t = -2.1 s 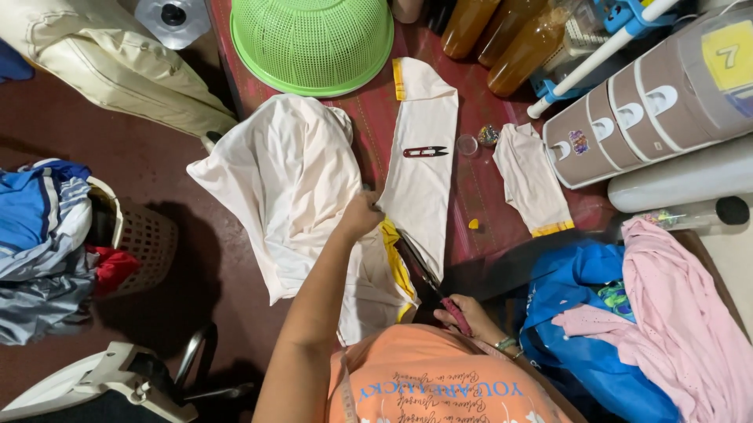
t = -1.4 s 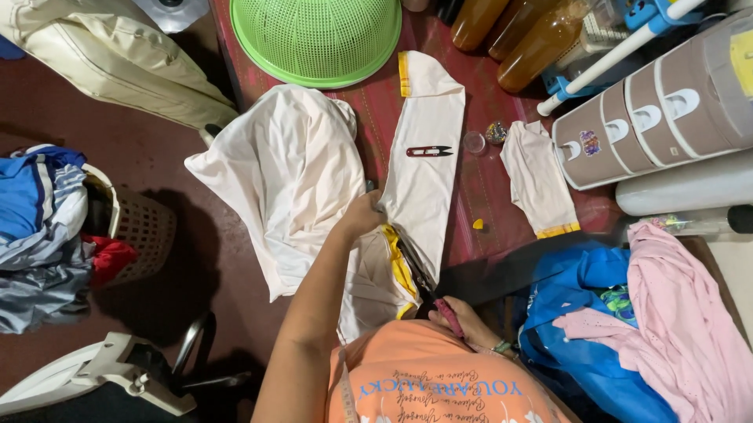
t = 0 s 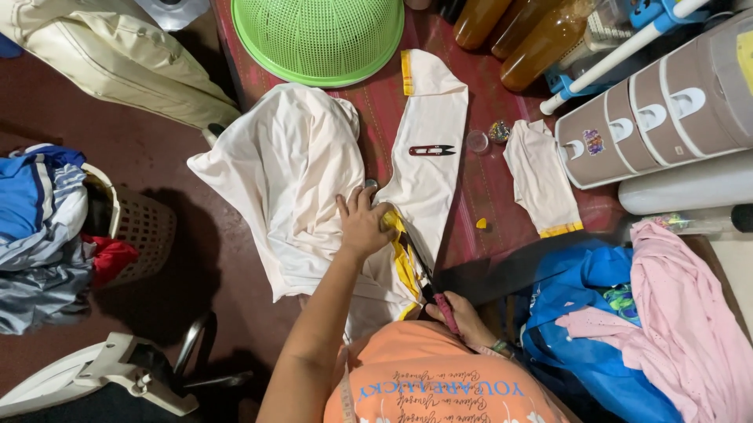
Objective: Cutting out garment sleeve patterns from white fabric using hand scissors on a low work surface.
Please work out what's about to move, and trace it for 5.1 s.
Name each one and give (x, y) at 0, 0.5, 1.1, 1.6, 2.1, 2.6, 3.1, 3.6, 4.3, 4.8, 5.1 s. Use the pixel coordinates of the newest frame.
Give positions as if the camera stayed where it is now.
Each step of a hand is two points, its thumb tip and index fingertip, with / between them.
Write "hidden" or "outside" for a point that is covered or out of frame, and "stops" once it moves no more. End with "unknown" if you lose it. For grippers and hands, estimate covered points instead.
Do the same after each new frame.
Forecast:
pink-handled fabric scissors: (429, 282) (426, 286) (428, 295) (421, 293) (427, 294) (440, 298) (435, 287) (429, 279) (425, 276) (424, 282) (419, 276)
left hand: (396, 232)/(390, 210) (397, 236)/(394, 209) (392, 246)/(404, 218) (392, 246)/(402, 216) (394, 248)/(400, 239) (407, 260)/(402, 243) (407, 272)/(403, 248) (411, 282)/(405, 252) stops
right hand: (422, 304)/(438, 309) (419, 311)/(436, 315) (422, 321)/(443, 326) (411, 319)/(433, 327) (420, 320)/(439, 327) (433, 328)/(456, 332) (424, 322)/(454, 325) (433, 312)/(445, 314) (439, 313)/(439, 310) (414, 307)/(439, 317) (409, 303)/(434, 311)

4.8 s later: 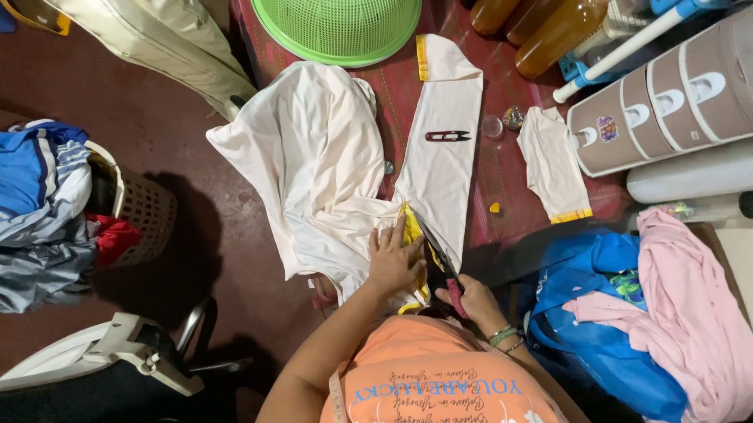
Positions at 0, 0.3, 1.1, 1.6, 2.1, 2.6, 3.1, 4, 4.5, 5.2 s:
pink-handled fabric scissors: (444, 263) (439, 258) (442, 254) (441, 257) (438, 257) (434, 248) (438, 252) (435, 236) (436, 232) (435, 220)
left hand: (428, 263)/(423, 237) (426, 262)/(422, 240) (406, 189)/(403, 183) (405, 189)/(399, 176) (408, 201)/(398, 174) (407, 203)/(397, 177) (407, 204)/(396, 179) (398, 199)/(390, 185) (398, 201)/(386, 183) (401, 212)/(389, 187)
right hand: (434, 287)/(458, 298) (429, 283)/(452, 292) (439, 278)/(453, 286) (437, 281)/(452, 284) (434, 281)/(451, 285) (428, 275)/(448, 279) (433, 278)/(454, 282) (432, 265)/(453, 265) (434, 261)/(456, 258) (444, 253)/(461, 242)

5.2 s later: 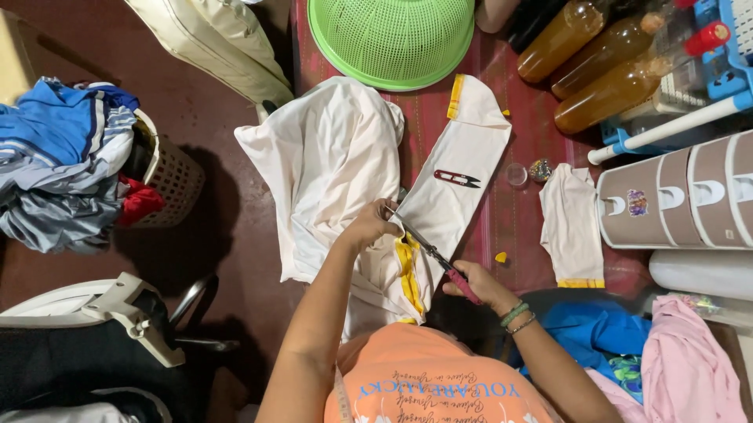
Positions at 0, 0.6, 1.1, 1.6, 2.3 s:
left hand: (402, 241)/(397, 213) (401, 241)/(398, 212) (397, 223)/(387, 209) (393, 221)/(375, 206) (396, 227)/(375, 209)
right hand: (437, 291)/(457, 283) (441, 276)/(457, 265) stops

